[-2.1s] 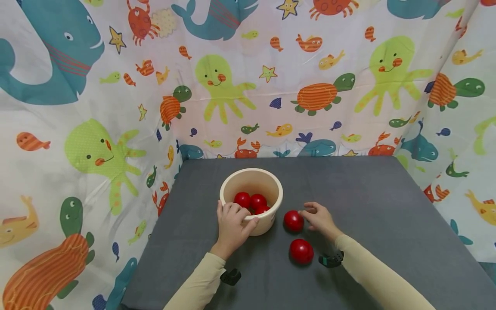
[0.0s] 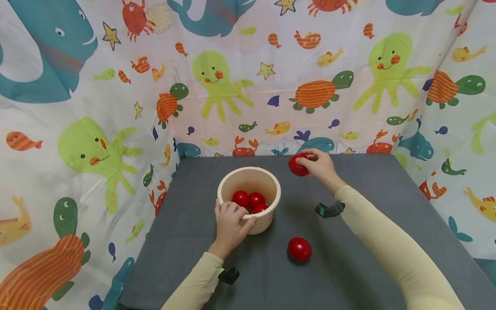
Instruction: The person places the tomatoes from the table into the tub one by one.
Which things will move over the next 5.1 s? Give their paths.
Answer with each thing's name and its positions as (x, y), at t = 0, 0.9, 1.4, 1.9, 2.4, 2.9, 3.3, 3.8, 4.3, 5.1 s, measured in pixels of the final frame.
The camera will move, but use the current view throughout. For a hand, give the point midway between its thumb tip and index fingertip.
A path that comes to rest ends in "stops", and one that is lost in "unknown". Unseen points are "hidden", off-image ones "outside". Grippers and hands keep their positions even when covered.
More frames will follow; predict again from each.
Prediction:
red tomato: (299, 164) (244, 189) (252, 208) stops
red tomato: (299, 250) (299, 250) (299, 250) (299, 250) (299, 250) (299, 250) (299, 250) (299, 249) (299, 238) (313, 199)
right hand: (300, 156) (251, 174) (252, 181) (253, 182) (292, 167) (307, 198) (295, 229) (291, 241) (293, 229) (309, 190)

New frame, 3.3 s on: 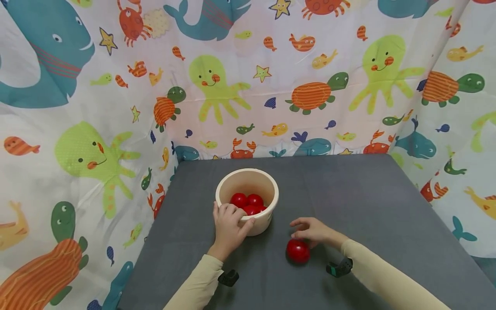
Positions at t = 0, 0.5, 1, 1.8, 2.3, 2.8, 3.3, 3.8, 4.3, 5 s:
red tomato: (298, 251) (296, 250) (296, 240) (309, 200) (298, 174) (278, 167) (255, 176) (247, 189) hidden hidden
right hand: (293, 230) (289, 243) (291, 231) (306, 192) (295, 166) (274, 158) (252, 168) (245, 182) (247, 187) (259, 182)

